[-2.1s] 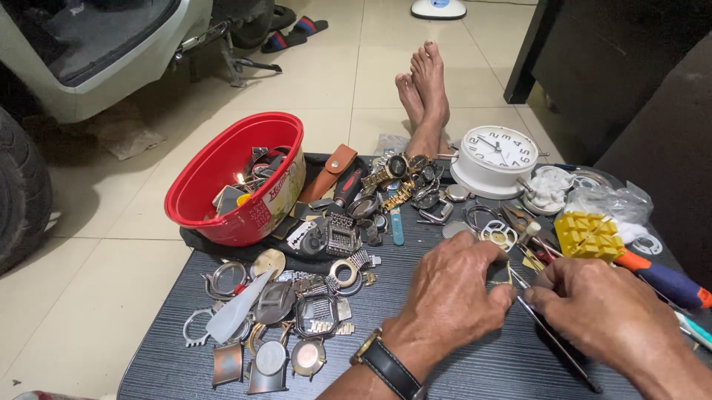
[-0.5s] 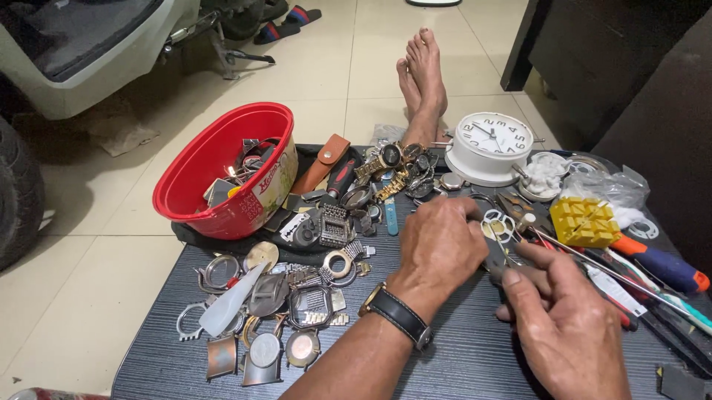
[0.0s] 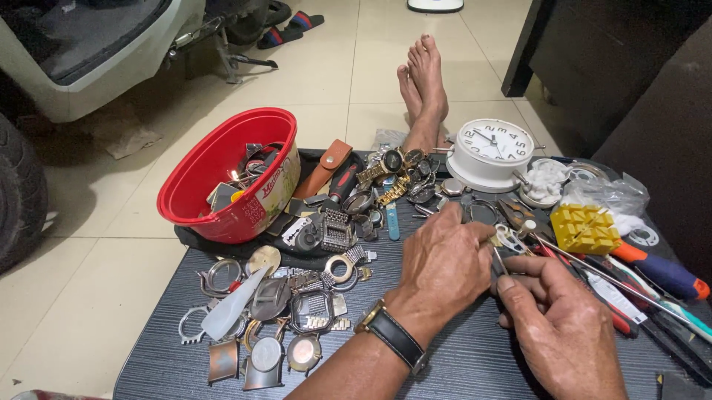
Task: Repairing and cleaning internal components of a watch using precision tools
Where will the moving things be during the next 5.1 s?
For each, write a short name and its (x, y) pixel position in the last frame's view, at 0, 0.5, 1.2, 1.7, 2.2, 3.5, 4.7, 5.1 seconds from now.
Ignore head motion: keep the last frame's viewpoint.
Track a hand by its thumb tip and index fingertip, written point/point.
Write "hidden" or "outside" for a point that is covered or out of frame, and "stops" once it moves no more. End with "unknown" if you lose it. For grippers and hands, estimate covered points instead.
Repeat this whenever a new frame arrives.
round gold watch dial: (490, 234) (489, 234) (480, 245) (468, 264) (463, 264) (448, 261) (458, 262) (461, 257)
white spoked plastic wheel: (508, 238) (477, 242) stops
flat grey disc: hidden hidden (452, 234) (452, 240) (453, 245) (475, 241) hidden hidden
left hand: (483, 246)/(489, 235) (486, 257)/(485, 249) (468, 269)/(463, 258) (464, 270)/(447, 256) (469, 272)/(440, 243) (435, 272)/(428, 259) (459, 267)/(460, 267) (442, 267)/(453, 230)
right hand: (506, 288)/(507, 274) (510, 290)/(511, 272) (514, 286)/(521, 270) (505, 291)/(512, 272) (507, 288)/(511, 272) (478, 269)/(487, 233) (502, 277)/(507, 258) (487, 269)/(493, 242)

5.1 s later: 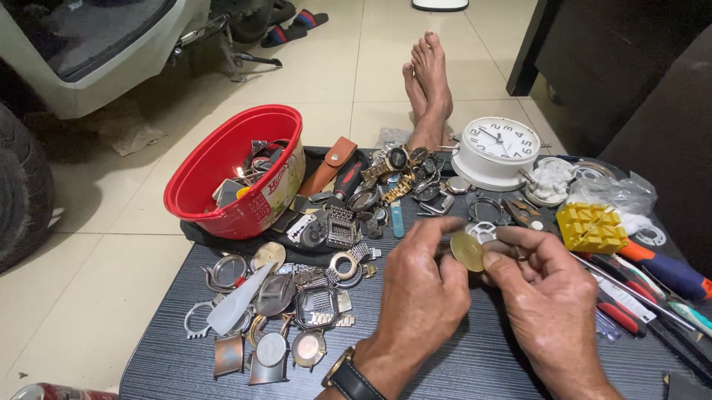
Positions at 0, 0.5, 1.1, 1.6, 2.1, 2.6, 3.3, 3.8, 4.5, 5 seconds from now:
round gold watch dial: (467, 251) (446, 244) (453, 246) (491, 273) (536, 305) (494, 266) (450, 237) (449, 245) (453, 243) (455, 252)
thin precision screwdriver: hidden (512, 290) (512, 290) (512, 290) (512, 290) (512, 290) (485, 266) (471, 253) (471, 253) (476, 262)
left hand: (448, 261)/(459, 224) (451, 237)/(443, 233) (455, 239)/(450, 234) (489, 280)/(487, 286) (525, 290)/(517, 297) (485, 264)/(486, 254) (442, 229)/(443, 230) (441, 237)/(444, 231) (450, 243)/(448, 230) (449, 242)/(447, 239)
right hand: (493, 265)/(499, 237) (531, 297)/(539, 279) (532, 316)/(540, 305) (546, 323)/(558, 318) (567, 291)/(578, 283) (551, 276)/(548, 261) (490, 261)/(489, 248) (489, 273)/(486, 273) (483, 265)/(479, 270) (490, 267)/(485, 276)

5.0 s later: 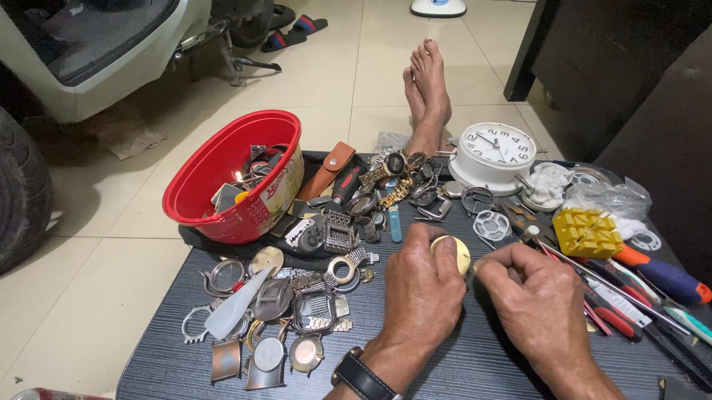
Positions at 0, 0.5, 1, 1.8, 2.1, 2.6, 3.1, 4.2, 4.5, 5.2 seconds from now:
right hand: (488, 270)/(482, 279) (489, 267)/(484, 278) (484, 271)/(481, 282) (483, 282)/(478, 289) (484, 284)/(481, 291) (483, 286)/(484, 296) (479, 288)/(478, 299) (481, 276)/(483, 288) (477, 285)/(479, 292) (480, 285)/(480, 290)

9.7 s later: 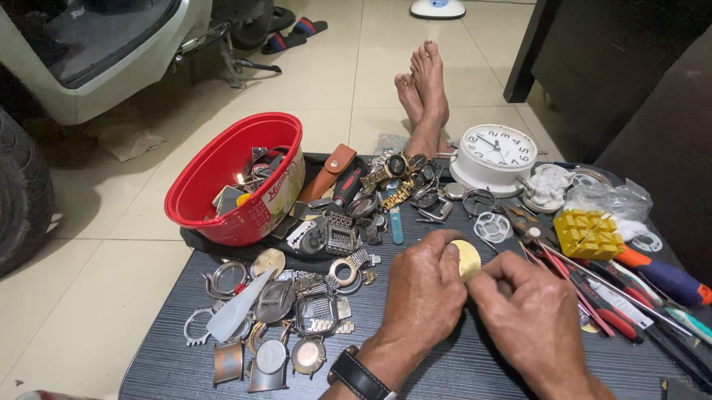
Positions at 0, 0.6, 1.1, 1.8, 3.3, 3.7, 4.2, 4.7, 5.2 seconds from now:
right hand: (481, 285)/(482, 292) (480, 285)/(480, 294) (483, 277)/(483, 289) (481, 277)/(482, 280) (484, 274)/(481, 277) (482, 279)/(479, 284) (484, 281)/(483, 285) (482, 287)/(480, 292) (483, 286)/(482, 292)

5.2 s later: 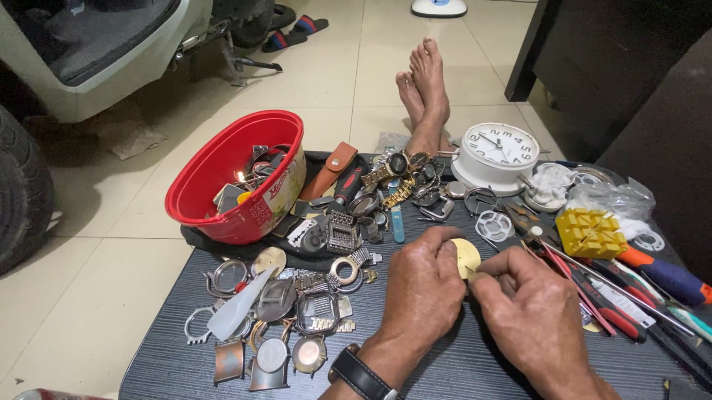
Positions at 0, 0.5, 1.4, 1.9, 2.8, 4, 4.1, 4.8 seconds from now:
right hand: (485, 284)/(484, 290) (483, 276)/(481, 282) (489, 274)/(485, 270) (492, 273)/(486, 270) (485, 284)/(479, 280) stops

